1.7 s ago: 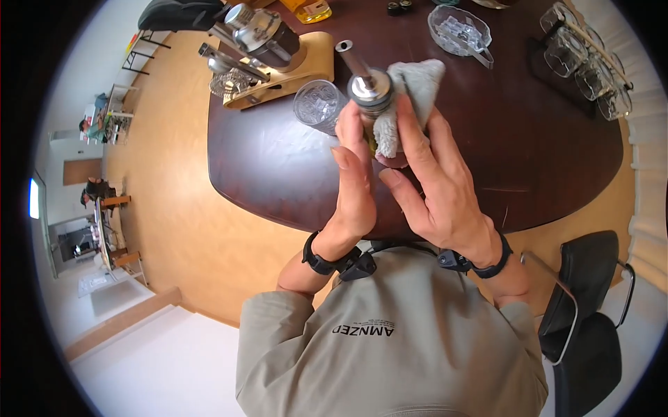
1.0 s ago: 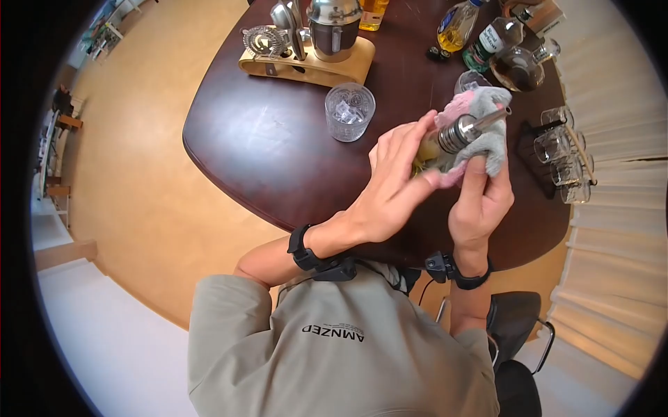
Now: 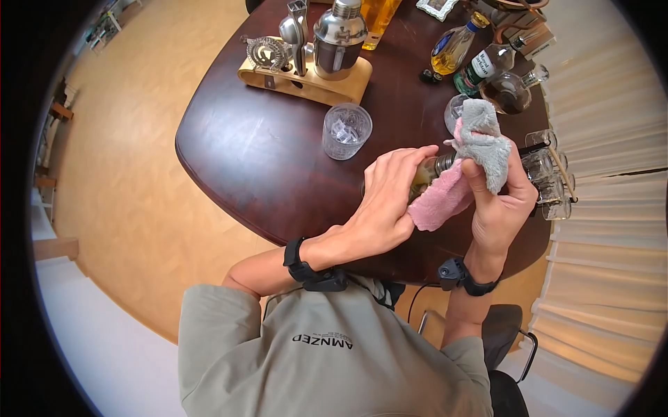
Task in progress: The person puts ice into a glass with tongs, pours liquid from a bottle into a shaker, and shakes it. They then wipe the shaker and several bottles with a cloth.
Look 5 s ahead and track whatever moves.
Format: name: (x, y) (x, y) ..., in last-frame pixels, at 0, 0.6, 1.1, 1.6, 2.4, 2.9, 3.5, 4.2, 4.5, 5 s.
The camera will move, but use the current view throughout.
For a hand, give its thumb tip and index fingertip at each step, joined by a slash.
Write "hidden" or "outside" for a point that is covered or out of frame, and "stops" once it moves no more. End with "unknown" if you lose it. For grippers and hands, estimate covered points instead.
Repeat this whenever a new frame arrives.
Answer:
pale yellow liquor bottle with metal pour spout: (420, 179) (423, 179) (424, 179) (422, 178) (429, 172) (429, 174) (414, 182) (407, 183) stops
gray and pink cloth: (467, 165) (481, 165) (482, 150) (469, 169) (441, 192) (433, 196) (422, 214) (430, 190) (435, 190) (430, 203)
left hand: (408, 202)/(433, 150) (425, 201)/(434, 149) (426, 202)/(434, 147) (419, 200)/(433, 146) (413, 202)/(432, 149) (420, 214)/(428, 143) (398, 216)/(412, 150) (397, 214)/(410, 152) (398, 214)/(406, 149) (401, 214)/(406, 146)
right hand: (453, 161)/(471, 135) (471, 184)/(475, 152) (477, 159)/(483, 136) (468, 173)/(472, 153) (434, 185)/(465, 159) (424, 191)/(450, 165) (417, 211)/(436, 184) (416, 204)/(430, 173) (427, 204)/(439, 172) (442, 185)/(425, 191)

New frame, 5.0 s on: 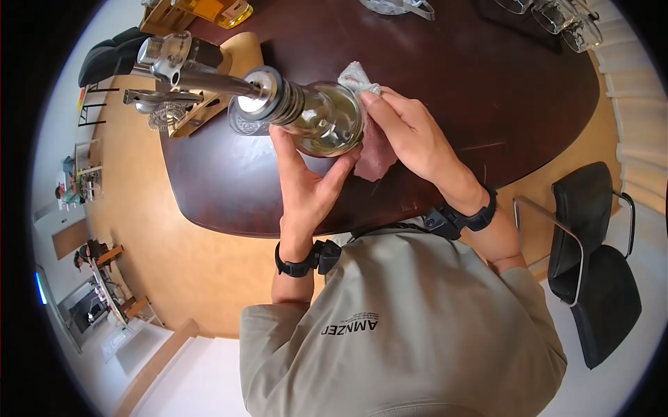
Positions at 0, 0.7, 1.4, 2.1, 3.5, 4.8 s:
gray and pink cloth: (369, 123) (360, 102) (361, 108) (334, 68) (366, 116) (361, 108)
right hand: (362, 94)/(358, 112) (351, 106)/(338, 90) (351, 85)/(365, 115) (345, 93)/(336, 88) (369, 106)/(363, 119) (361, 92)/(355, 113)

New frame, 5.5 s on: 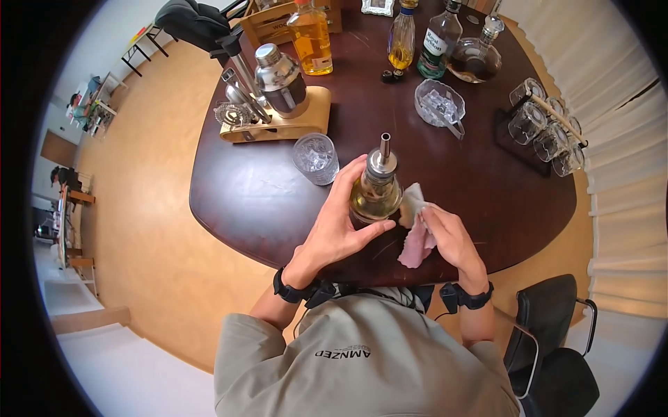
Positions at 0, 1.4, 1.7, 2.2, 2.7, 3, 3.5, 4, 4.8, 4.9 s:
pale yellow liquor bottle with metal pour spout: (375, 196) (386, 149) (384, 62) (361, 49) (363, 48) (361, 49) (356, 39) stops
gray and pink cloth: (416, 227) (440, 234) (448, 237) (454, 221) stops
pair of small black bottle caps: (392, 76) (392, 76) (392, 76) (392, 76) (392, 76) (392, 76) (392, 76) (397, 73) (407, 74) (376, 81)
left hand: (388, 225)/(371, 163) (382, 104)/(372, 88) (386, 11)/(372, 15) (371, 13)/(349, 14) (370, 13)/(349, 15) (370, 14)/(334, 7) (393, 51)/(389, 39) (402, 83)/(390, 68) (412, 61)/(410, 65) (384, 82)/(379, 72)
right hand: (427, 206)/(417, 223) (455, 216)/(442, 213) (467, 221)/(454, 220) (468, 203)/(459, 199) (468, 202)/(459, 198) (469, 202)/(460, 198) (469, 207)/(460, 199) stops

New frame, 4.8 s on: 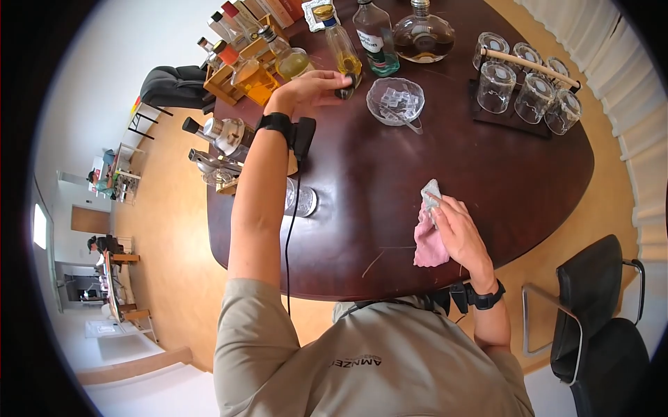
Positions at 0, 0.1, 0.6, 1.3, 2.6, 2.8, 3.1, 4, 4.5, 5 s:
gray and pink cloth: (428, 227) (427, 227) (427, 229) (426, 233) (422, 228) (422, 230) (423, 234) (413, 235) (386, 229) (378, 205)
slim bottle with gold cap and blue neck: (341, 47) (341, 47) (341, 47) (341, 47) (347, 53) (344, 58) (336, 72) (351, 229) (339, 210) (345, 199)
pair of small black bottle caps: (347, 87) (327, 102) (320, 109) (311, 117) hidden hidden hidden (309, 114) stops
left hand: (343, 74)/(347, 77) (332, 101)/(328, 93) (313, 116)/(304, 102) (324, 111)/(303, 95) (342, 23)/(329, 27) (334, 27)/(322, 32) (325, 36)/(312, 41) (339, 218)/(329, 200) (323, 214)/(315, 197) (341, 220)/(316, 179)
right hand: (437, 211)/(429, 197) (437, 211)/(429, 196) (436, 213)/(429, 197) (435, 215)/(427, 198) (432, 211)/(426, 196) (432, 212)/(425, 199) (434, 214)/(426, 203) (430, 211)/(415, 217) (397, 205)/(388, 209) (381, 193)/(376, 188)

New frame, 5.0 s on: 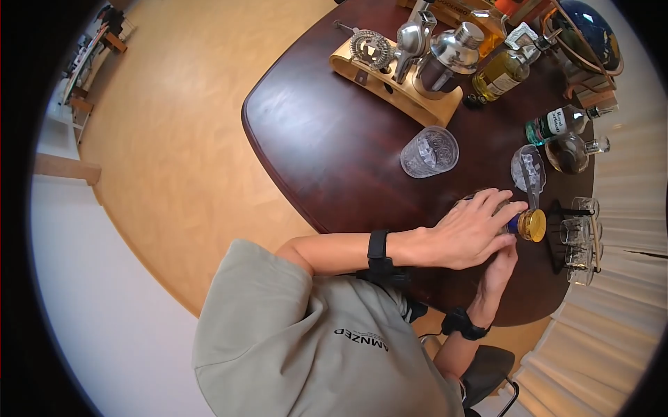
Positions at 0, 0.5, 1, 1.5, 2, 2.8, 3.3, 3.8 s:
gray and pink cloth: (504, 242) (512, 223) (520, 203) (523, 200) (504, 243) (519, 196) (506, 241) (494, 254)
slim bottle with gold cap and blue neck: (496, 219) (493, 219) (494, 219) (495, 221) (492, 228) stops
left hand: (507, 244)/(520, 201) (508, 245)/(514, 207) (505, 245)/(518, 205) (505, 245)/(524, 197) (492, 255)/(527, 196) (488, 254)/(525, 194) stops
right hand: (508, 235)/(499, 223) (504, 231)/(492, 224) (510, 232)/(501, 222) (521, 229)/(508, 220) (521, 235)/(512, 220) (515, 224)/(505, 215) (520, 227)/(504, 229) (507, 242)/(497, 234)

